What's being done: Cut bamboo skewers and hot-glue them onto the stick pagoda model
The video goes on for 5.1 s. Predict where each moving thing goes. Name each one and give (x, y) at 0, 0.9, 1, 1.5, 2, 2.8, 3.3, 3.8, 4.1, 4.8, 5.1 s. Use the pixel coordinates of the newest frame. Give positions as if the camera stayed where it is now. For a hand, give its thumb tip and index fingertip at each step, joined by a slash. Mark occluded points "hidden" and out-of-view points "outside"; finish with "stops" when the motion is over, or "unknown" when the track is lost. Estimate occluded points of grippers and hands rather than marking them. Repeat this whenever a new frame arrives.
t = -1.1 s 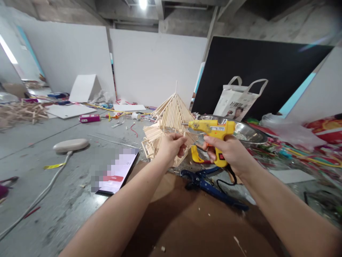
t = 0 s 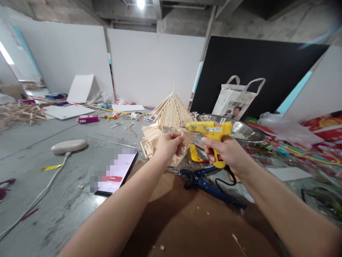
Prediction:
yellow hot glue gun: (213, 133) (222, 136) (222, 136) (222, 137) (213, 134) (213, 133) (216, 134) (216, 135) (222, 137) (244, 158) (243, 161)
left hand: (185, 136)/(183, 139) (184, 131)/(180, 135) (184, 130)/(180, 134) (183, 128)/(178, 133) (184, 128)/(179, 133) (185, 128)/(179, 133) (184, 129)/(179, 133) (184, 129)/(179, 133) (185, 130)/(180, 133) (211, 205)/(205, 209) (185, 195)/(184, 196)
right hand: (202, 139)/(209, 152) (211, 139)/(212, 150) (211, 140)/(212, 151) (211, 142)/(211, 152) (203, 139)/(204, 149) (203, 138)/(203, 147) (206, 138)/(205, 149) (206, 139)/(206, 150) (211, 141)/(210, 150) (235, 154)/(237, 167) (235, 156)/(235, 171)

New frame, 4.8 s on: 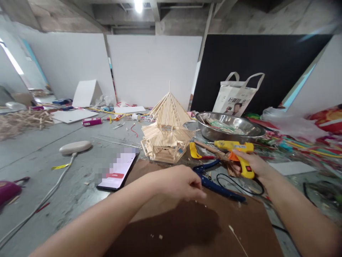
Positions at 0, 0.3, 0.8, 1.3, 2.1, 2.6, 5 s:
yellow hot glue gun: (238, 151) (237, 154) (240, 156) (237, 160) (231, 156) stops
left hand: (204, 195)/(199, 199) (182, 188)/(182, 189) (182, 185)/(180, 187) (183, 184)/(179, 186) (183, 169)/(183, 171) (165, 160)/(164, 165) (191, 208)/(195, 184)
right hand: (231, 148)/(233, 161) (231, 150)/(231, 165) (235, 151)/(235, 161) (238, 158)/(245, 165) (211, 160)/(209, 163) (185, 165)/(184, 169) (253, 115)/(252, 111)

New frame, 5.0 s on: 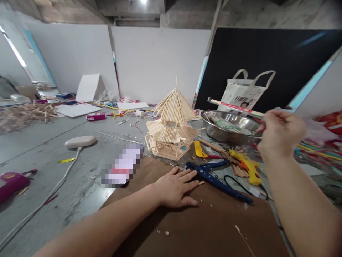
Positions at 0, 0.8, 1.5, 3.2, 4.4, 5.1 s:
red and clear plastic stick wrapper: (239, 109) (184, 189) (193, 183) (172, 169) (163, 174) (163, 174)
bamboo stick: hidden hidden hidden hidden (196, 163) (162, 140)
bamboo stick: hidden hidden hidden hidden (202, 172) (201, 153)
left hand: (198, 208)/(201, 183) (180, 171)/(181, 182) (193, 185)/(188, 195) (166, 172)/(165, 176) (184, 177)/(181, 188) (163, 149)/(165, 149)
right hand: (267, 114)/(266, 111) (207, 162)/(203, 171) (200, 169)/(193, 175) (259, 138)/(255, 142) (217, 152)/(211, 153) (208, 170)/(196, 161)

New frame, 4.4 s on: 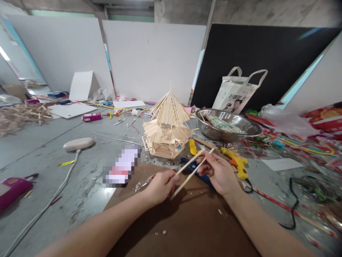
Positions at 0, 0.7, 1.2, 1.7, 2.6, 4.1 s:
bamboo stick: (189, 163) (158, 143) (149, 116) (154, 123) (164, 128) (154, 122)
bamboo stick: (193, 172) (194, 153) (186, 155) stops
left hand: (179, 176)/(176, 186) (159, 152)/(161, 151) (149, 127)/(153, 126) (153, 129)/(157, 127) (170, 132)/(173, 135) (154, 127)/(157, 126)
right hand: (208, 154)/(202, 153) (201, 168)/(190, 160) (196, 168)/(188, 164) (194, 169)/(185, 162) (189, 172)/(182, 171) (177, 186)/(175, 190)

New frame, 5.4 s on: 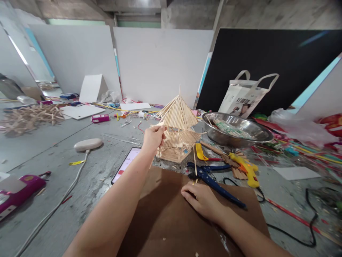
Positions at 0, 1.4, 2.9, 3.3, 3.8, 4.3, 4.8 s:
blue cutting pliers: (210, 178) (213, 171) (212, 159) (202, 169) stops
bamboo stick: (163, 126) (188, 152) (188, 152) (189, 159) stops
left hand: (165, 126)/(168, 129) (188, 155)/(190, 162) (187, 155)/(189, 161) (190, 160)/(185, 172) (189, 164)/(189, 174) (190, 165)/(189, 175) (189, 164)/(190, 168)
right hand: (184, 191)/(182, 196) (222, 178)/(222, 173) (209, 171)/(207, 163) (206, 180)/(198, 164) (206, 182)/(198, 165) (204, 183)/(199, 169) (203, 181)/(200, 168)

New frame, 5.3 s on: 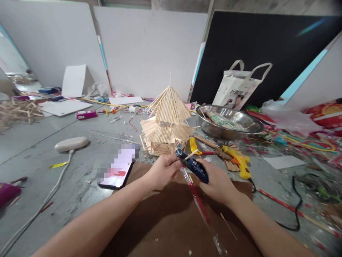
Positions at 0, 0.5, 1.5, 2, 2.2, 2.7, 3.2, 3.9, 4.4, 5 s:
blue cutting pliers: (194, 166) (194, 166) (194, 167) (197, 169) (200, 165) (200, 178) (195, 185) stops
bamboo stick: (184, 159) (184, 158) (184, 159) (185, 165) (182, 160) (183, 164) (184, 169) (186, 172) (141, 169) hidden
left hand: (186, 161)/(181, 171) (180, 161)/(180, 167) (185, 162)/(184, 170) (185, 165)/(177, 174) (182, 161)/(182, 171) (183, 165)/(181, 172) (187, 173)/(183, 182) (186, 172)/(182, 181) (180, 172)/(177, 178) (186, 175)/(184, 179)
right hand: (200, 178)/(193, 161) (198, 176)/(194, 163) (197, 177)/(194, 165) (204, 181)/(190, 160) (210, 177)/(195, 158) (207, 193)/(196, 168) (193, 175)/(186, 169) (193, 174)/(192, 177) (194, 175)/(187, 176) (193, 174)/(189, 153)

